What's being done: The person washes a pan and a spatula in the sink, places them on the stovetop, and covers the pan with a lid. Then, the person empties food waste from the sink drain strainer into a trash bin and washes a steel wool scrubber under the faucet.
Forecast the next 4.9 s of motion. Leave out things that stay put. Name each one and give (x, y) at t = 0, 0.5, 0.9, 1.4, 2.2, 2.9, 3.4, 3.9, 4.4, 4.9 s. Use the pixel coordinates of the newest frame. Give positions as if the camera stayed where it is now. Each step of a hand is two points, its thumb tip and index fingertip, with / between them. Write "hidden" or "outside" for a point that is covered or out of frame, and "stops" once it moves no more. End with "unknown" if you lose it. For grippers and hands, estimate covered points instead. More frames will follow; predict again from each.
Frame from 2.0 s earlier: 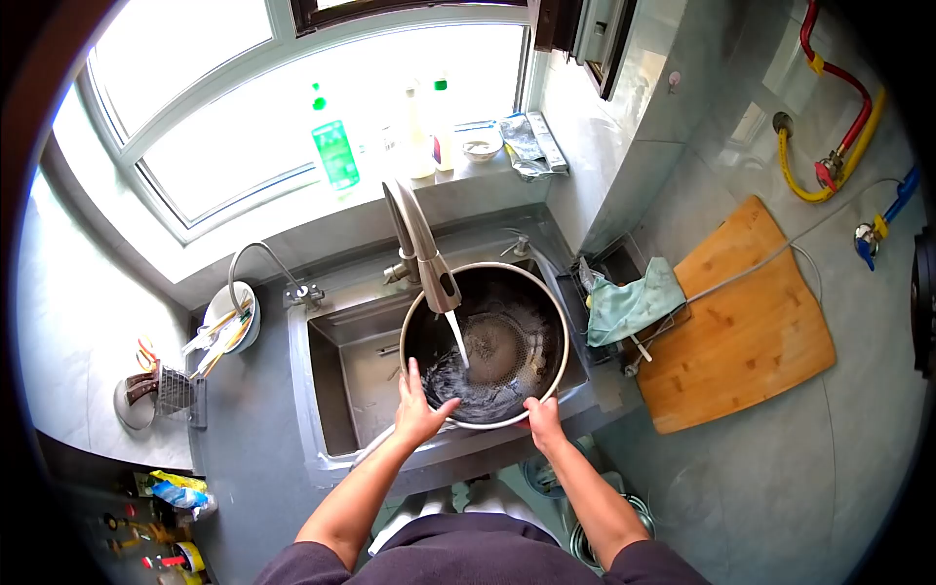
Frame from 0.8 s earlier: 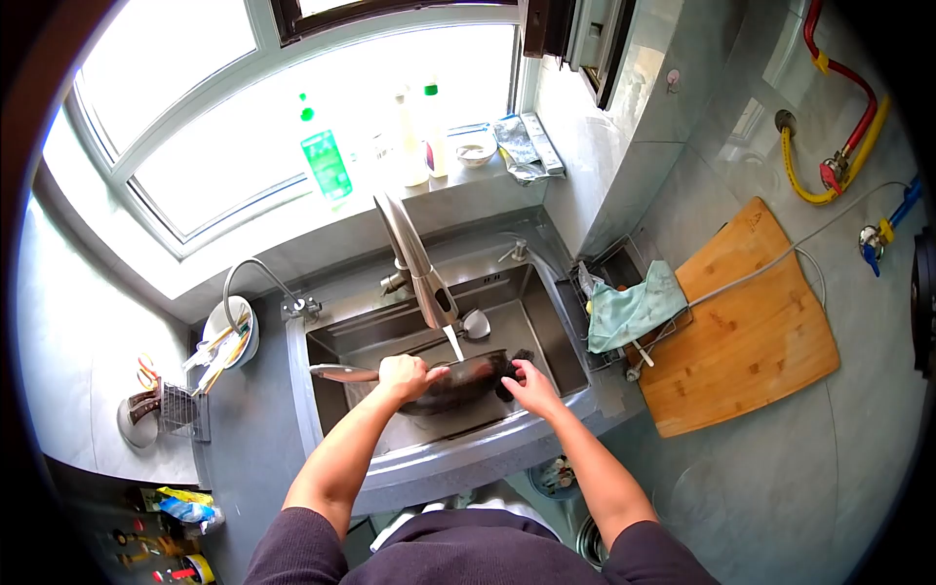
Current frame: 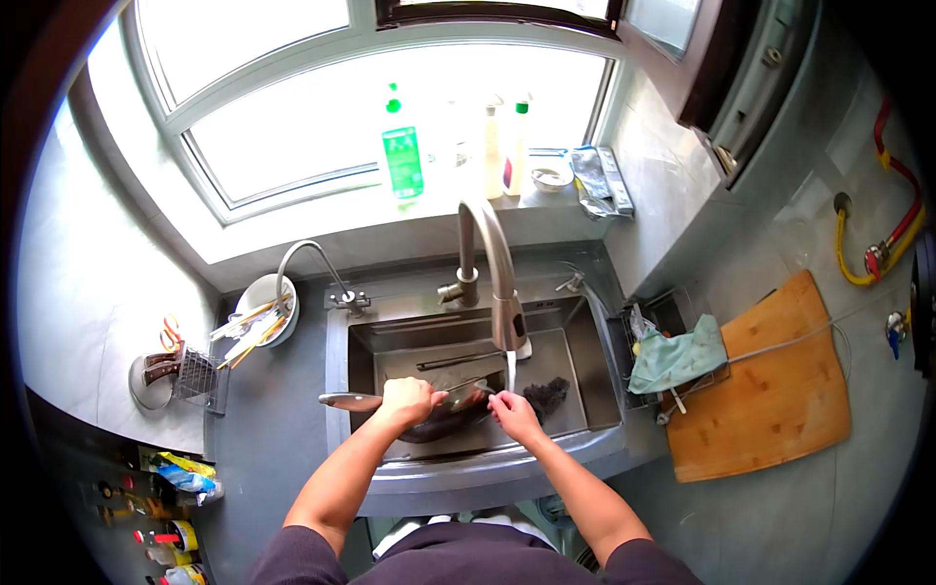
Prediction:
dark wok with steel handle: (446, 412) (412, 390) (406, 388) (409, 411) (370, 457) outside outside outside outside outside
left hand: (447, 397)/(428, 403) (399, 371)/(387, 385) (398, 379)/(381, 385) (396, 401)/(382, 406) (352, 542)/(350, 541) outside unknown
right hand: (492, 396)/(492, 407) (441, 307)/(429, 310) (455, 297)/(445, 303) (395, 362)/(422, 372) (336, 522)/(363, 515) outside outside outside outside (382, 466)/(385, 451)

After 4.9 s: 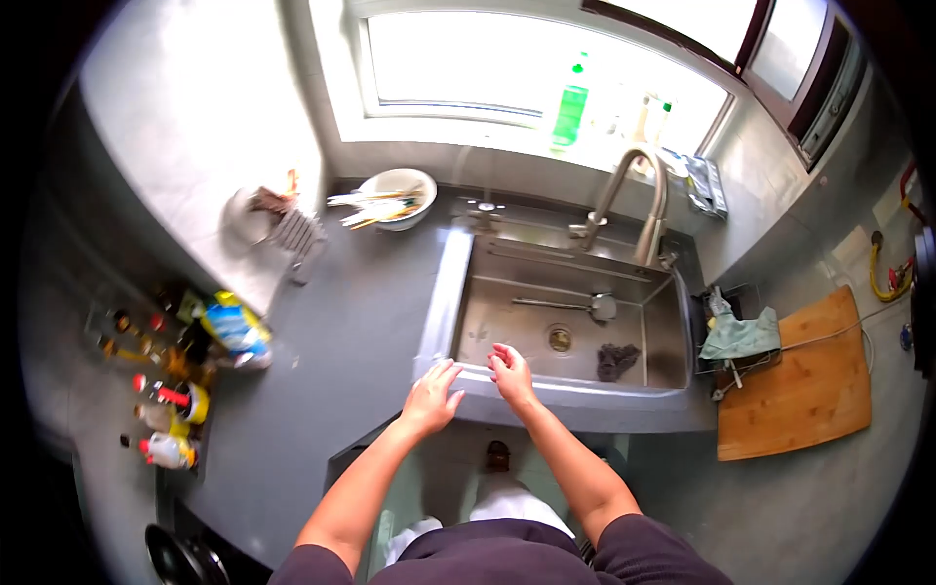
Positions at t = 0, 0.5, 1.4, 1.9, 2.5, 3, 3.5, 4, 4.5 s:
metal spatula: (567, 306) (567, 306) (560, 339) (557, 320) (540, 287) (571, 331) (573, 363) (602, 348) (609, 333)
left hand: (462, 393)/(458, 368) (537, 336)/(540, 320) (536, 336)/(536, 320) (538, 331)/(535, 326) (536, 293)/(539, 297) (566, 331)/(569, 338) (578, 349)/(583, 361) (612, 338)/(617, 342) (620, 311)/(622, 317)
right hand: (491, 356)/(493, 345) (545, 343)/(558, 331) (545, 335)/(555, 333) (556, 324)/(565, 320) (566, 243)/(576, 229) (595, 336)/(599, 346) (606, 354)/(598, 354) (619, 338)/(613, 335) (635, 320)/(625, 317)

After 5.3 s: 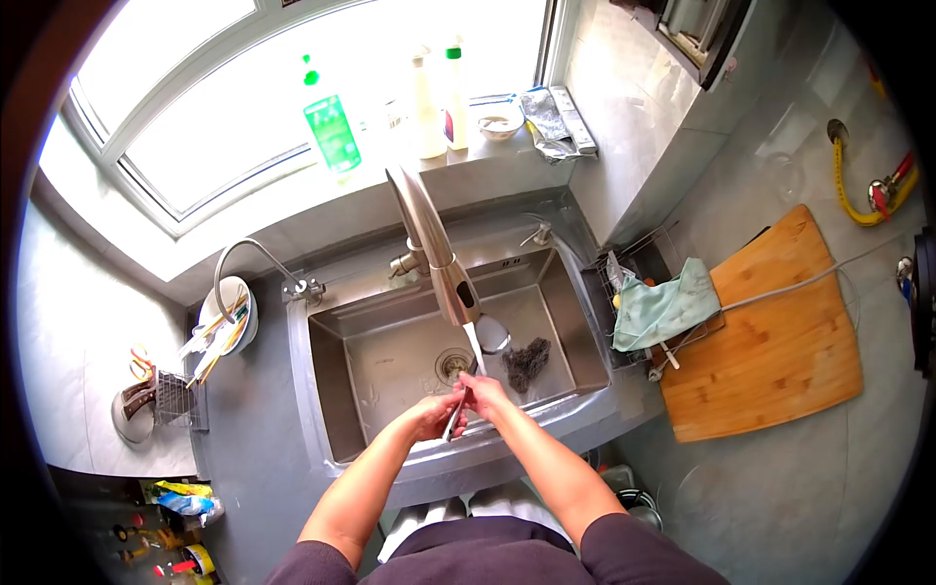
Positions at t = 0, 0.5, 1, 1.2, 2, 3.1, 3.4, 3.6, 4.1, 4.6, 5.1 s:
metal spatula: (469, 385) (457, 396) (438, 378) (429, 378) (393, 366) (303, 369) (305, 369) (313, 367) (322, 364) stops
steel wool scrubber: (526, 363) (526, 363) (499, 376) (486, 381) (470, 378) (345, 355) (374, 407) (384, 369) (406, 366) (395, 372) (400, 424)
left hand: (462, 391)/(471, 408) (451, 415)/(452, 427) (431, 408)/(431, 407) (429, 409)/(428, 408) (399, 408)/(398, 408) (341, 410)/(326, 396) (342, 409)/(329, 396) (349, 410)/(336, 396) stops
right hand: (461, 373)/(459, 380) (475, 382)/(481, 387) (511, 384)/(510, 360) (474, 389)/(473, 368) (466, 375)/(470, 359) (360, 398)/(348, 382) (405, 429)/(401, 429) (408, 400)/(402, 399) (429, 394)/(424, 392) (420, 394)/(411, 387) (422, 439)/(417, 436)

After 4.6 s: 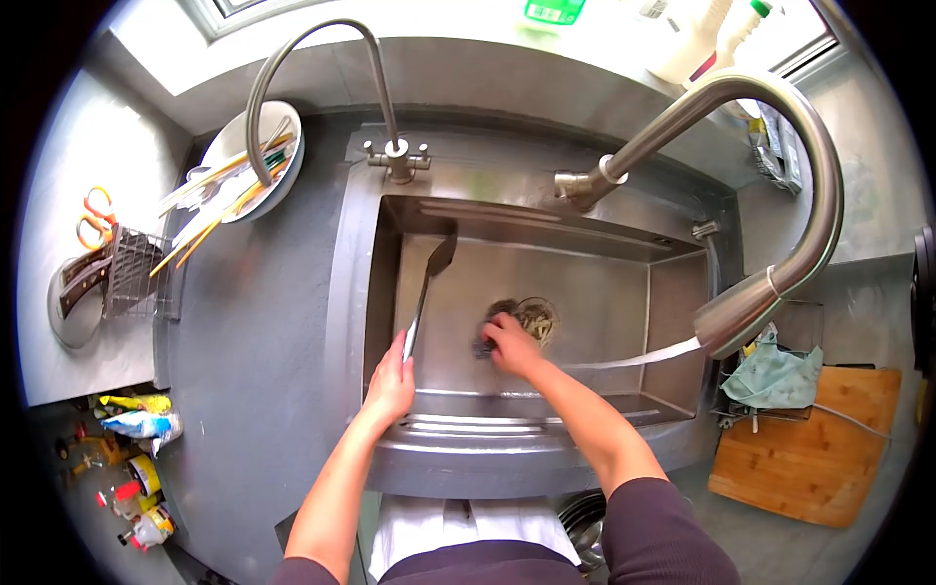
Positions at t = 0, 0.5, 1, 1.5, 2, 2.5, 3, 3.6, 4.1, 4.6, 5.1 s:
metal spatula: (420, 304) (412, 306) (432, 315) (444, 304) (483, 306) (497, 314) (511, 313) (499, 336) (499, 336) (499, 336) (496, 306)
steel wool scrubber: (497, 328) (487, 403) (499, 404) (535, 391) (603, 402) (613, 402) (558, 368) (615, 360) stops
left hand: (408, 360)/(401, 332) (401, 353)/(394, 325) (409, 356)/(409, 336) (426, 350)/(420, 329) (454, 359)/(449, 342) (455, 368)/(448, 343) (475, 363)/(461, 335) (566, 365)/(562, 356) (537, 249)/(539, 213) (524, 269)/(516, 252) (473, 337)/(469, 322)
right hand: (496, 351)/(487, 338) (483, 412)/(471, 401) (506, 426)/(490, 416) (519, 416)/(513, 410) (593, 409)/(590, 413) (611, 417)/(598, 413) (572, 349)/(564, 352) (578, 364)/(578, 356) (571, 229)/(545, 221) (576, 227)/(560, 228) (529, 341)/(525, 342)

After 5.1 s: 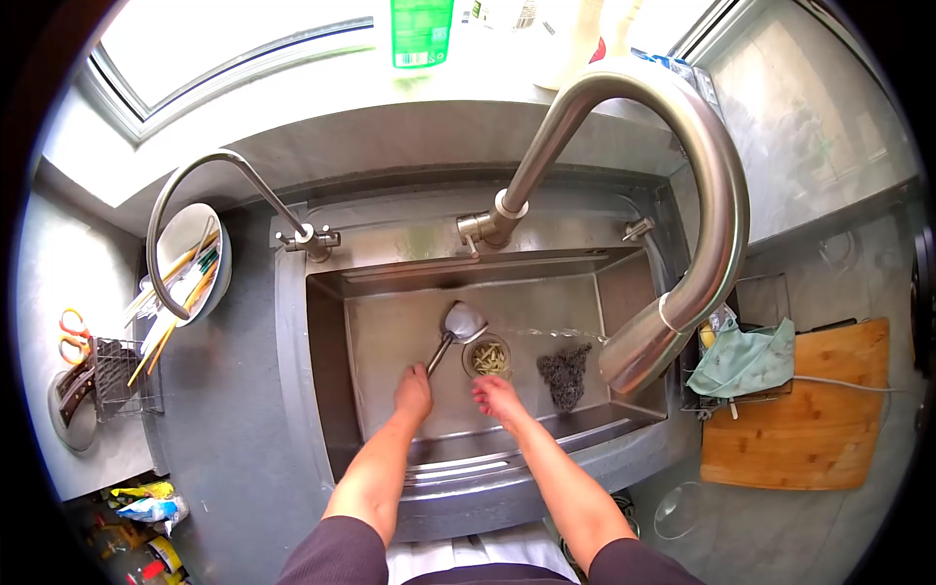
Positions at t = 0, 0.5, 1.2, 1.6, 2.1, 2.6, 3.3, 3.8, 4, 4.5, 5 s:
metal spatula: (440, 352) (404, 385) (528, 439) (540, 435) (563, 389) (429, 420) (398, 402) (444, 439) (414, 452) outside outside
left hand: (427, 385)/(420, 371) (411, 403)/(414, 400) (529, 452)/(523, 458) (544, 414)/(555, 430) (568, 360)/(568, 369) (437, 405)/(442, 423) (393, 413)/(417, 416) (460, 489)/(470, 490) (408, 534)/(403, 508) outside outside
right hand: (478, 380)/(476, 381) (469, 291)/(485, 252) (560, 413)/(557, 403) (573, 415)/(560, 405) (603, 404)/(589, 393) (472, 329)/(453, 332) (462, 315)/(448, 324) (432, 435)/(433, 453) (405, 461)/(408, 476) outside unknown

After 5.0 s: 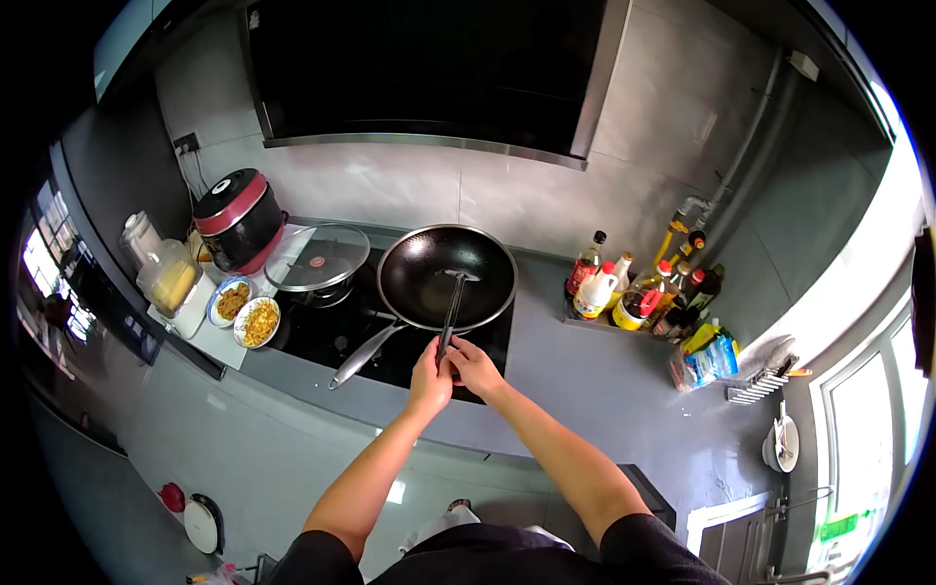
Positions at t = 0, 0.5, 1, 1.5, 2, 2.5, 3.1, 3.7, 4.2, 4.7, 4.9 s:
glass pan lid: (317, 257) (317, 257) (317, 257) (306, 246) (396, 221) (491, 227) (446, 267) (444, 274) (443, 278) stops
left hand: (448, 354)/(446, 340) (420, 326)/(413, 317) (282, 284)/(287, 293) (279, 271)/(287, 272) (331, 244)/(344, 243) (400, 260)/(408, 285) (385, 261)/(390, 255) (386, 277)/(379, 268) (386, 278)/(371, 265) (514, 293)/(525, 271) (592, 374)/(607, 354)
right hand: (450, 347)/(448, 338) (434, 315)/(438, 306) (331, 281)/(338, 289) (328, 278)/(343, 276) (387, 245)/(385, 241) (479, 268)/(496, 242) (458, 262)/(464, 229) (448, 263)/(452, 242) (441, 257)/(453, 248) (527, 305)/(535, 295) (601, 378)/(611, 368)

